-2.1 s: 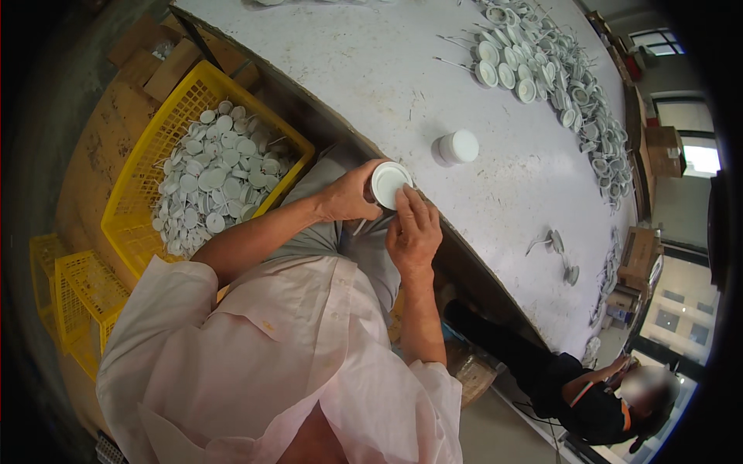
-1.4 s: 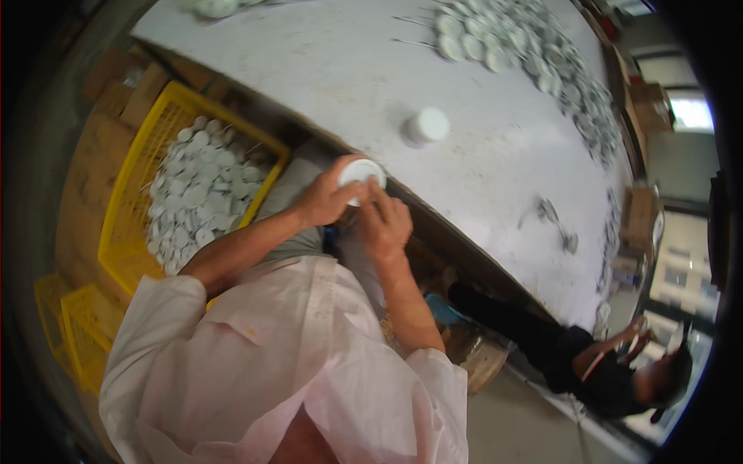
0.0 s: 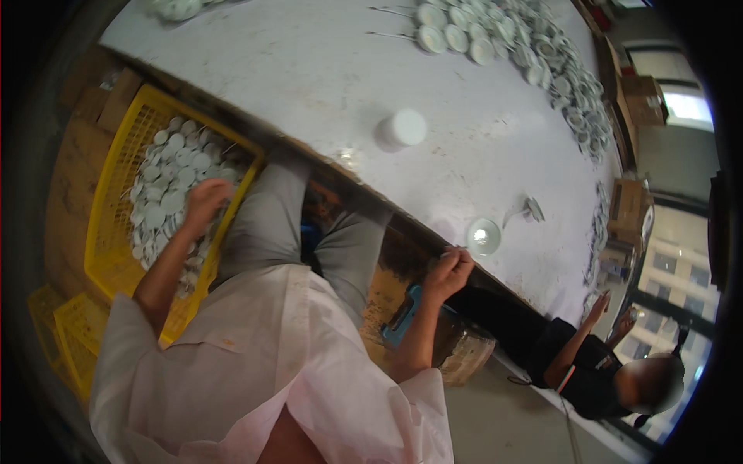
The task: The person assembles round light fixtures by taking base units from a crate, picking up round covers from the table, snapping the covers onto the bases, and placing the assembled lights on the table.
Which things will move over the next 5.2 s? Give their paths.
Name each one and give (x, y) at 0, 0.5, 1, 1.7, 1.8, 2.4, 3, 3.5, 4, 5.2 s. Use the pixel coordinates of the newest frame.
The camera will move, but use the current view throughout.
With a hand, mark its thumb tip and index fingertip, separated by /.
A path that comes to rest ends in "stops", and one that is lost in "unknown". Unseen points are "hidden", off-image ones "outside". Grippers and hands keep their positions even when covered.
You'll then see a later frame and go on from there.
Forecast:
round white light base with wire: (483, 237) (231, 211) (243, 217) (259, 224) (255, 226) (254, 243) (272, 240) (283, 240) (291, 242) (144, 213)
round white cover disc: hidden (409, 124) (415, 131) (369, 190) (358, 196) (333, 201) (324, 204) (327, 205) (327, 208) (145, 211)
left hand: (224, 196)/(225, 185) (319, 218)/(308, 165) (309, 223)/(298, 180) (330, 214)/(321, 162) (331, 212)/(321, 160) (324, 225)/(322, 169) (321, 211)/(327, 174) (328, 210)/(335, 179) (327, 206)/(336, 183) (160, 208)/(150, 199)
right hand: (459, 254)/(457, 252) (383, 187)/(387, 195) (435, 140)/(432, 152) (384, 189)/(385, 192) (374, 192)/(376, 197) (346, 198)/(348, 208) (336, 198)/(348, 207) (340, 202)/(354, 211) (341, 206)/(353, 216) (498, 227)/(495, 229)

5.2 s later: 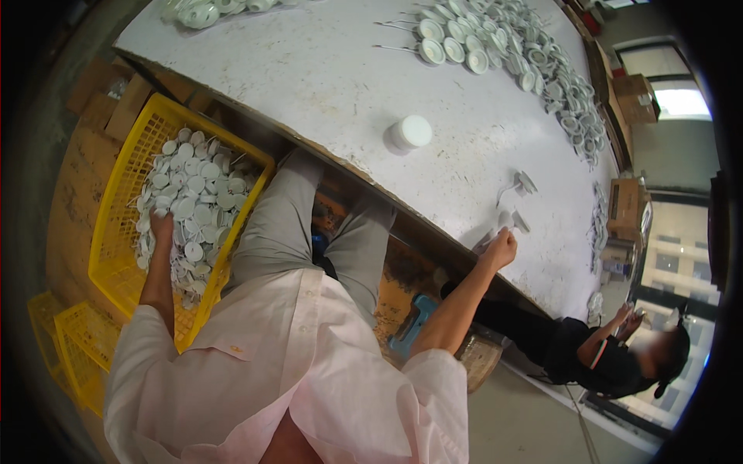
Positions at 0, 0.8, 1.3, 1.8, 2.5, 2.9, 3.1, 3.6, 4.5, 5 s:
round white light base with wire: (518, 222) (296, 196) (300, 202) (315, 201) (329, 197) (326, 203) (330, 205) (238, 170) hidden hidden
round white light base with wire: (525, 182) (525, 182) (525, 182) (525, 182) (525, 182) (525, 182) (525, 182) (525, 182) (435, 178) (324, 190)
round white cover disc: (416, 130) (416, 130) (429, 141) (429, 166) (336, 197) (333, 200) (336, 203) (237, 171) hidden hidden
left hand: (177, 210)/(167, 200) (323, 220)/(316, 186) (324, 225)/(318, 191) (334, 225)/(327, 183) (348, 200)/(349, 173) (333, 195)/(345, 176) (338, 198)/(350, 179) (234, 167)/(238, 160) (319, 210)/(321, 171) (349, 217)/(339, 163)
right hand: (505, 233)/(503, 236) (432, 140)/(436, 156) (444, 146)/(438, 155) (447, 171)/(441, 164) (345, 226)/(346, 201) (343, 226)/(338, 203) (346, 229)/(341, 208) (506, 194)/(513, 198) (415, 211)/(417, 212) (434, 157)/(434, 172)

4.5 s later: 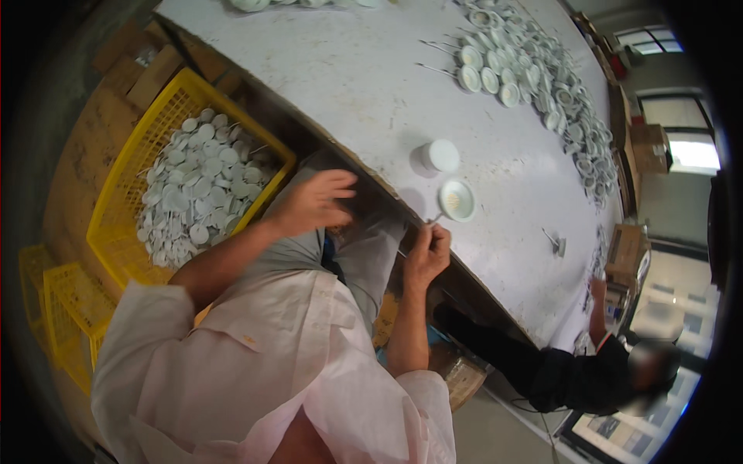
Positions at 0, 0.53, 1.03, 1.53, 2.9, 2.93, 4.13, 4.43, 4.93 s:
round white light base with wire: (456, 200) (356, 199) (345, 203) (356, 201) (357, 202) (357, 202) (370, 207) (317, 170) (179, 181)
round white light base with wire: hidden hidden hidden hidden hidden hidden hidden (560, 268) (544, 235)
round white cover disc: (443, 155) (443, 155) (449, 162) (438, 191) (370, 212) (369, 212) (368, 206) (308, 169) (176, 182)
left hand: (337, 215)/(342, 176) (366, 226)/(363, 172) (354, 228)/(351, 180) (362, 229)/(361, 181) (368, 214)/(368, 176) (368, 214)/(369, 176) (361, 205)/(367, 183) (310, 170)/(307, 152) (175, 181)/(170, 176)
right hand: (427, 228)/(430, 228) (452, 177)/(450, 191) (461, 170)/(453, 181) (446, 196)/(443, 186) (380, 224)/(379, 218) (378, 225)/(377, 219) (365, 227)/(369, 212) (408, 223)/(419, 209) (527, 242)/(528, 252)

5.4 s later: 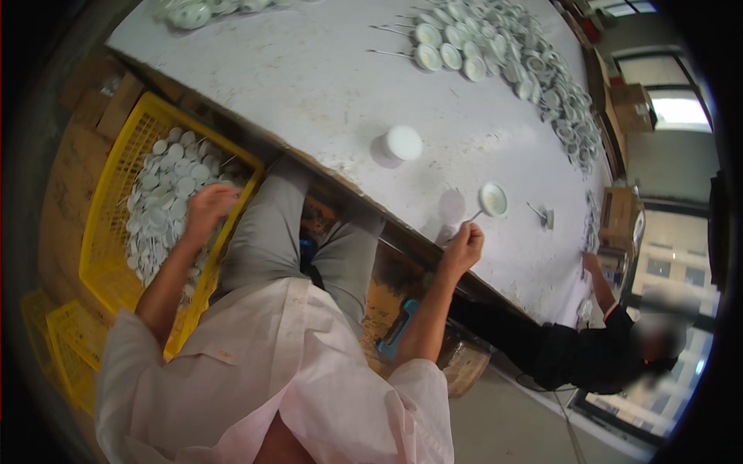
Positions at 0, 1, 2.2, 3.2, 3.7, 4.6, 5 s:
round white light base with wire: (492, 200) (278, 214) (305, 226) (318, 222) (313, 231) (211, 164) (155, 204)
round white cover disc: (404, 142) (413, 142) (391, 206) (344, 212) (328, 212) (202, 165) (151, 205)
left hand: (226, 200)/(227, 187) (319, 224)/(306, 177) (322, 229)/(316, 184) (326, 239)/(326, 186) (324, 225)/(323, 193) (198, 170)/(198, 157) (152, 210)/(145, 198)
right hand: (465, 226)/(463, 227) (422, 149)/(418, 167) (392, 211)/(393, 206) (350, 217)/(351, 220) (337, 218)/(347, 224) (458, 212)/(455, 215) (512, 218)/(508, 233)

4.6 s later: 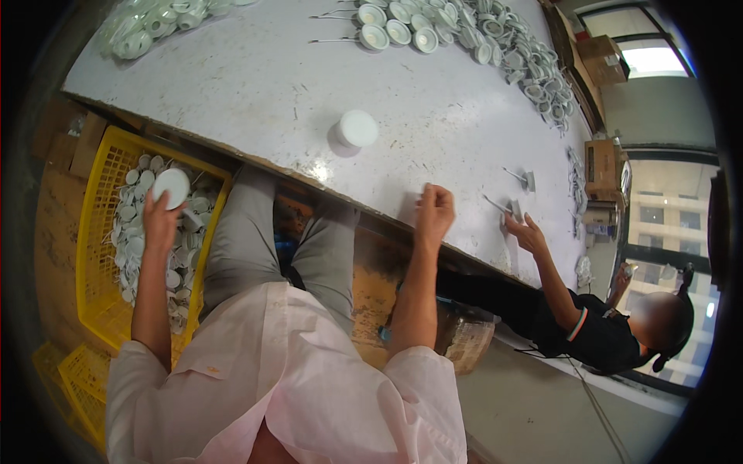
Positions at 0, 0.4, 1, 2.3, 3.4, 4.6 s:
round white light base with wire: (171, 188) (132, 236) hidden hidden hidden hidden
round white light base with wire: (514, 211) (514, 211) (460, 190) (248, 228) (272, 227) (283, 232)
round white cover disc: (171, 188) (132, 236) hidden hidden hidden hidden
round white cover disc: hidden hidden (362, 126) (375, 124) (365, 172) (310, 208)
left hand: (165, 194)/(163, 181) (133, 241)/(125, 231) (217, 226)/(218, 218) (294, 235)/(273, 193) (306, 232)/(289, 184) (301, 215)/(304, 191)
right hand: (428, 187)/(426, 191) (489, 185)/(488, 201) (458, 218)/(461, 221) (382, 132)/(378, 146) (372, 182)/(367, 188) (312, 213)/(323, 214)

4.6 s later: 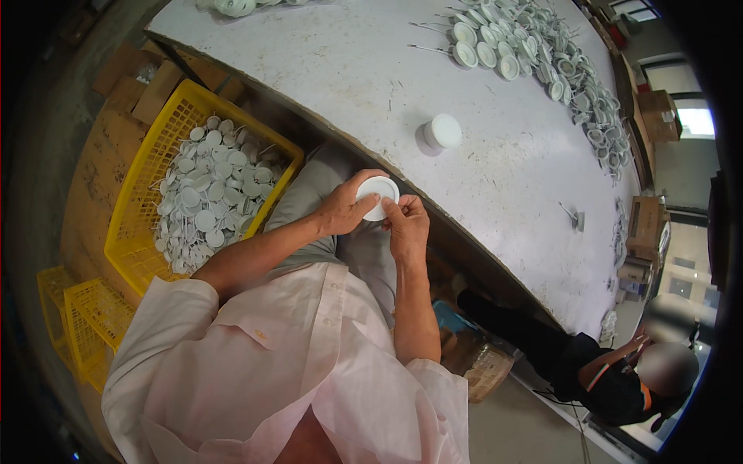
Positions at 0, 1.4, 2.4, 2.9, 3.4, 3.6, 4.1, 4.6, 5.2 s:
round white light base with wire: (578, 220) (497, 170) (357, 183) (352, 186) (359, 184) (361, 180) (364, 186) (368, 189) (377, 191)
round white cover disc: hidden (435, 135) (449, 131) (461, 157) (440, 171) (423, 179) (378, 188) (378, 190) (374, 195)
left hand: (377, 197)/(384, 176) (285, 185)/(288, 176) (381, 216)/(373, 163) (374, 217)/(366, 167) (374, 213)/(368, 163) (377, 209)/(372, 158) (380, 199)/(379, 163) (376, 191)/(382, 166) (371, 194)/(379, 174)
right hand: (386, 199)/(395, 202) (501, 200)/(507, 201) (451, 141)/(453, 156) (467, 161)/(463, 160) (446, 172)/(442, 171) (426, 178)/(424, 179) (383, 186)/(394, 188) (389, 188)/(397, 191) (384, 193)/(392, 198)

